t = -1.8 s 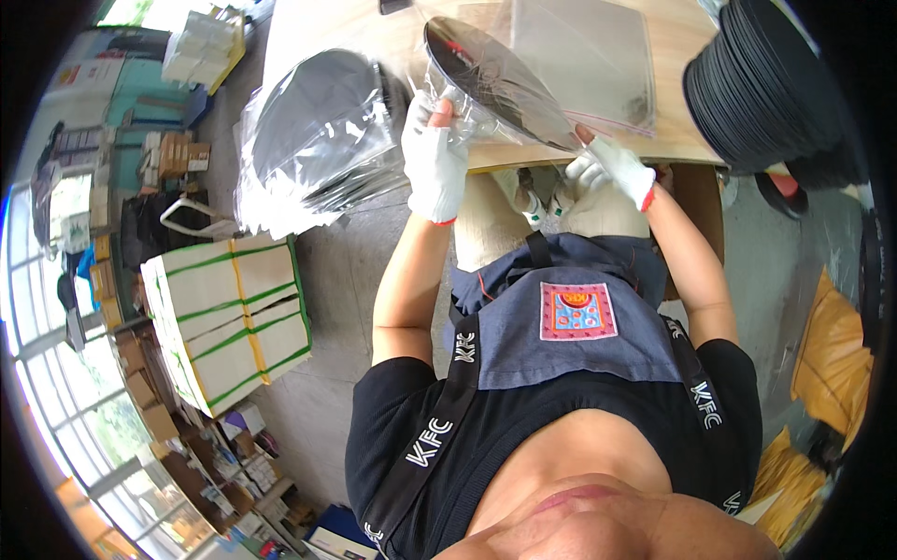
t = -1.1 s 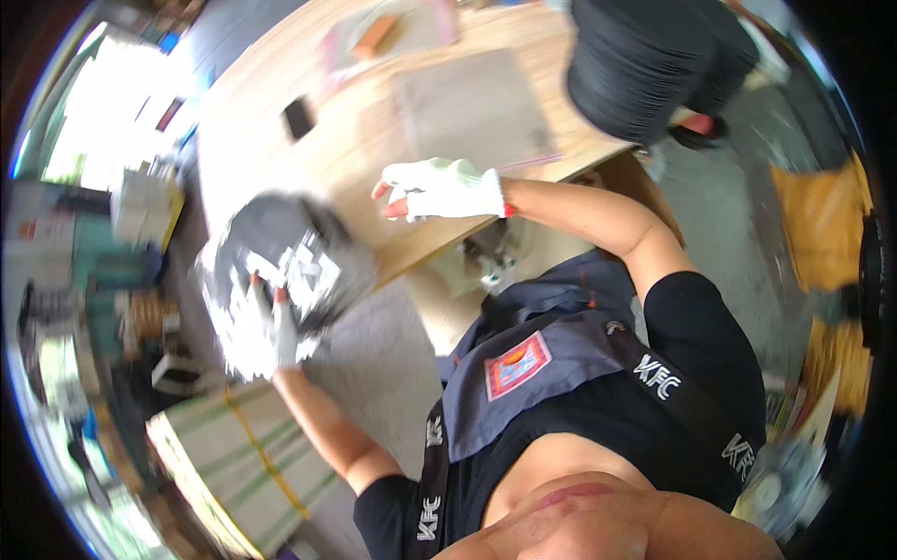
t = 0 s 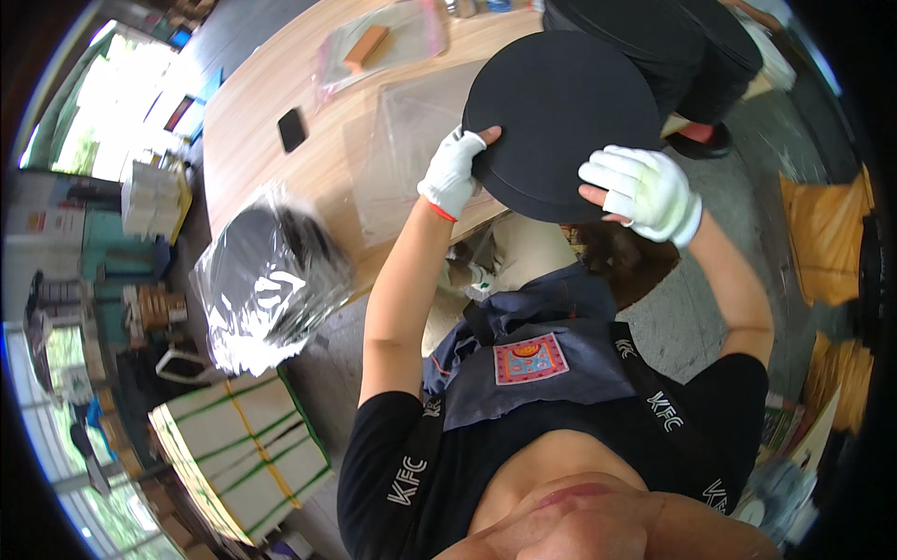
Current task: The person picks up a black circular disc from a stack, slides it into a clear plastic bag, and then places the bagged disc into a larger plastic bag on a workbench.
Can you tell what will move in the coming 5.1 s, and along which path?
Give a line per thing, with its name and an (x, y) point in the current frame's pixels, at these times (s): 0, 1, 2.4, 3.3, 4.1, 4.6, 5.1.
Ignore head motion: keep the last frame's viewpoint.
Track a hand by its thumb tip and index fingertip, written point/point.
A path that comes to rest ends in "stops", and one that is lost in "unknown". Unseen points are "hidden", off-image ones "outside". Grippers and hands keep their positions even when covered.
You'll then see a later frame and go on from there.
black circular disc: (563, 126) (484, 168) (542, 245) (467, 180) (424, 177) (426, 177) (430, 184)
clear plastic bag: hidden (424, 165) (423, 166) (432, 175) (435, 182) (438, 189) (443, 197)
left hand: (495, 128)/(502, 119) (447, 175)/(407, 154) (452, 234)/(444, 213) (448, 256)/(441, 244) (450, 276)/(455, 274) (445, 285)/(453, 280) (412, 299)/(410, 292)
right hand: (611, 217)/(591, 188) (552, 167)/(543, 155) (588, 212)/(571, 208) (507, 216)/(509, 197) (477, 243)/(469, 244) (456, 284)/(455, 276) (653, 250)/(654, 250)

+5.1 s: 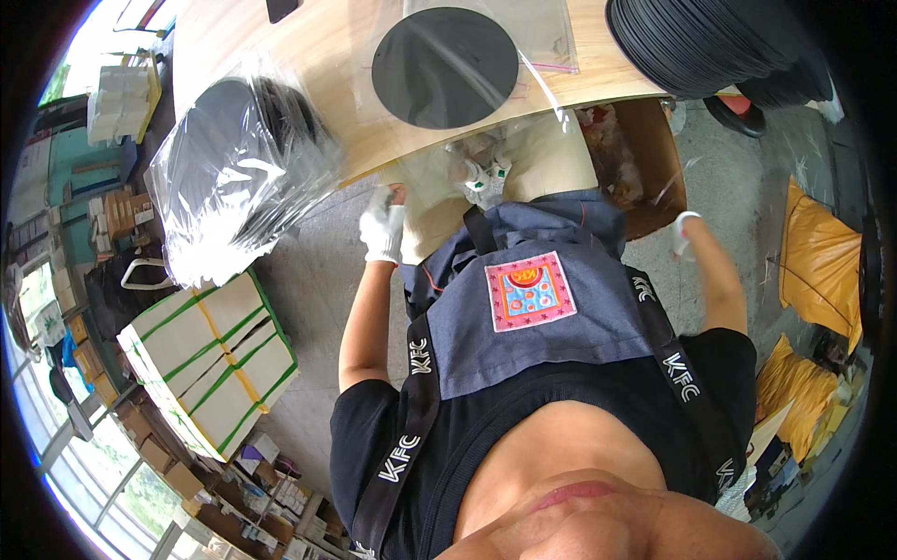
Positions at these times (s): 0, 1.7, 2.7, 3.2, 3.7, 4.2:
black circular disc: (444, 67) (416, 87) (220, 153) (211, 157) stops
clear plastic bag: (455, 84) (411, 94) (218, 166) (211, 169) stops
black circular disc: hidden outside outside hidden (607, 73) (481, 46)
left hand: (405, 196)/(403, 188) (369, 137)/(371, 138) (220, 207)/(201, 191) (208, 174)/(169, 149) (518, 31)/(529, 35) (433, 77)/(421, 62)
right hand: (666, 193)/(667, 193) (510, 126)/(503, 134) outside outside (643, 167)/(632, 143) (541, 43)/(546, 13)

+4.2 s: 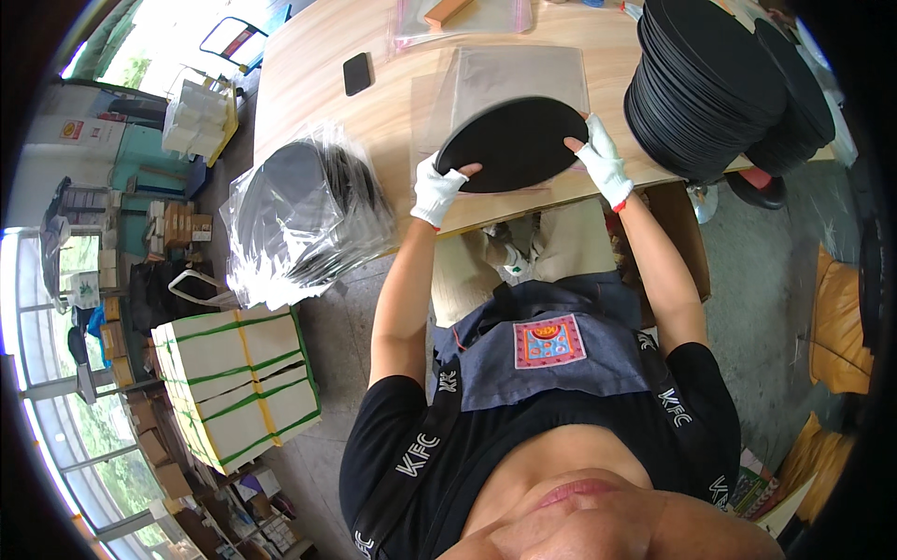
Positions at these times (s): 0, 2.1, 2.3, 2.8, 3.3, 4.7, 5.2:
black circular disc: (513, 144) (518, 174) (490, 164) (451, 158) (450, 160) (471, 197) (476, 195)
clear plastic bag: (498, 119) (497, 151) (486, 153) (462, 170) (464, 173) (472, 197) (477, 195)
left hand: (476, 168)/(467, 154) (508, 247)/(513, 244) (506, 250)/(512, 249) (469, 262)/(475, 263) (462, 268)/(472, 266) (430, 264)/(438, 271) (439, 256)/(441, 253)
right hand: (565, 140)/(571, 112) (569, 227)/(561, 214) (538, 214)/(526, 205) (493, 251)/(492, 248) (486, 262)/(483, 260) (536, 196)/(543, 193) (502, 240)/(494, 218)

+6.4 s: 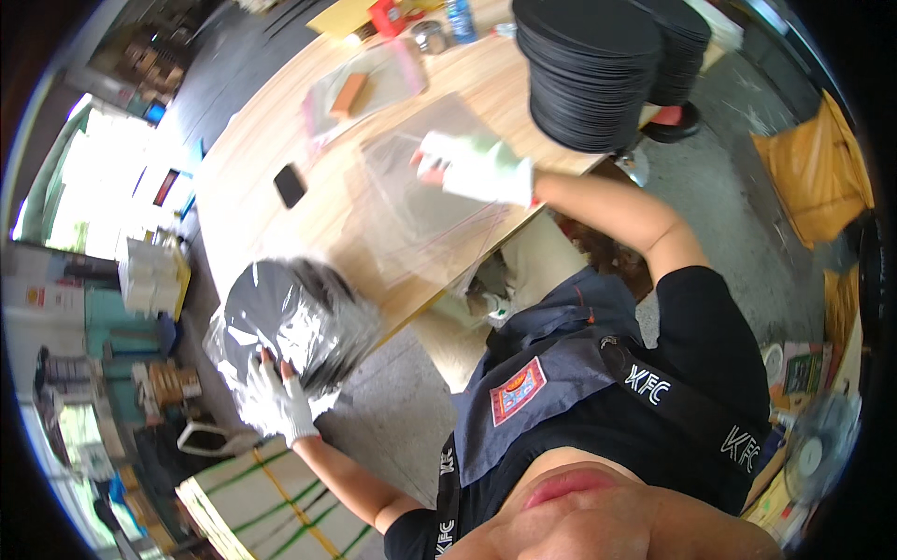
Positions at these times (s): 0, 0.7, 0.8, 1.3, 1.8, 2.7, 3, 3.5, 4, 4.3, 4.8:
black circular disc: (273, 315) (261, 298) stops
black circular disc: (586, 21) (588, 26) (592, 23) (569, 104) (470, 171) (528, 179) (555, 251) (542, 265) (464, 216) (458, 199) (474, 209)
clear plastic bag: (428, 189) (428, 189) (428, 189) (428, 189) (428, 189) (416, 215) (423, 201) (422, 209) (417, 211) (420, 213) (437, 214)
left hand: (281, 371)/(261, 358) (444, 270)/(427, 240) (446, 265)/(432, 238) (463, 139)/(493, 135) (428, 209)/(419, 196) (453, 254)/(441, 246) (454, 262)/(446, 245) (446, 268)/(439, 252) (426, 278)/(424, 265) (461, 283)/(450, 267) (459, 280)/(447, 274)
right hand: (427, 179)/(419, 163) (560, 52)/(560, 30) (561, 52)/(562, 34) (593, 173)/(585, 160) (504, 159)/(500, 121) (589, 164)/(575, 148) (603, 213)/(583, 202) (586, 227)/(562, 216) (517, 225)/(506, 210) (506, 235)/(502, 219) (531, 241)/(528, 238)

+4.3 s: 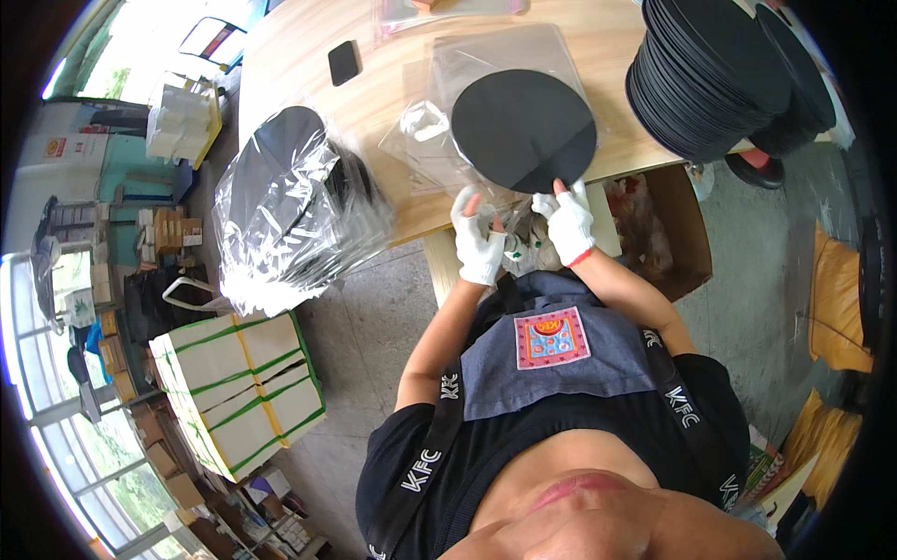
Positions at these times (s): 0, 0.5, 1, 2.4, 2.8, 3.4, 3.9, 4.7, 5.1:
black circular disc: (523, 130) (536, 146) (533, 142) (461, 139) (464, 150) (463, 156) (482, 187) (425, 140) (279, 197)
clear plastic bag: (476, 129) (495, 136) (511, 137) (467, 155) (469, 159) (463, 163) (478, 185) (416, 157) (276, 210)
left hand: (493, 215)/(488, 195) (492, 210)/(482, 199) (503, 222)/(510, 223) (463, 256)/(473, 262) (446, 266)/(448, 265) (450, 258)/(454, 246) (436, 247)/(438, 250) (348, 191)/(347, 169) (245, 261)/(228, 242)
right hand: (558, 185)/(559, 168) (579, 202)/(577, 197) (569, 198)/(573, 184) (475, 254)/(475, 249) (709, 225)/(707, 227) (554, 198)/(542, 185) (555, 183)/(559, 173) (512, 157)/(495, 171) (315, 158)/(340, 146)

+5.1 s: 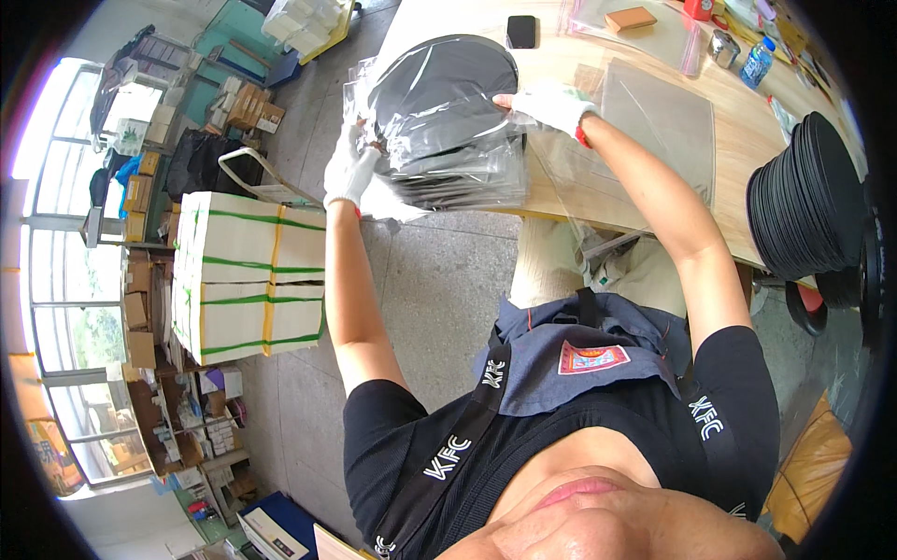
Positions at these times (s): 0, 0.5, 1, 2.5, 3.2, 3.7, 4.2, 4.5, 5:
black circular disc: (837, 189) (837, 189) (837, 189) (807, 208) (697, 218) (645, 248) (654, 185) (657, 173) (639, 180)
clear plastic bag: hidden hidden hidden (646, 151) (646, 151) (627, 147) (627, 139) (638, 151) (649, 176)
left hand: (365, 141)/(356, 115) (377, 148)/(357, 125) (439, 124)/(433, 91) (672, 178)/(677, 130) (623, 180)/(618, 167) (590, 186)/(593, 179) (590, 197)/(599, 190) (611, 226)/(602, 208) (604, 262)/(605, 263)
right hand: (502, 88)/(521, 93) (495, 106)/(523, 65) (641, 121)/(650, 80) (836, 271)/(838, 255) (736, 256)/(734, 238) (693, 271)/(688, 254) (677, 234)/(681, 219) (663, 232)/(671, 215) (659, 247)/(652, 234)

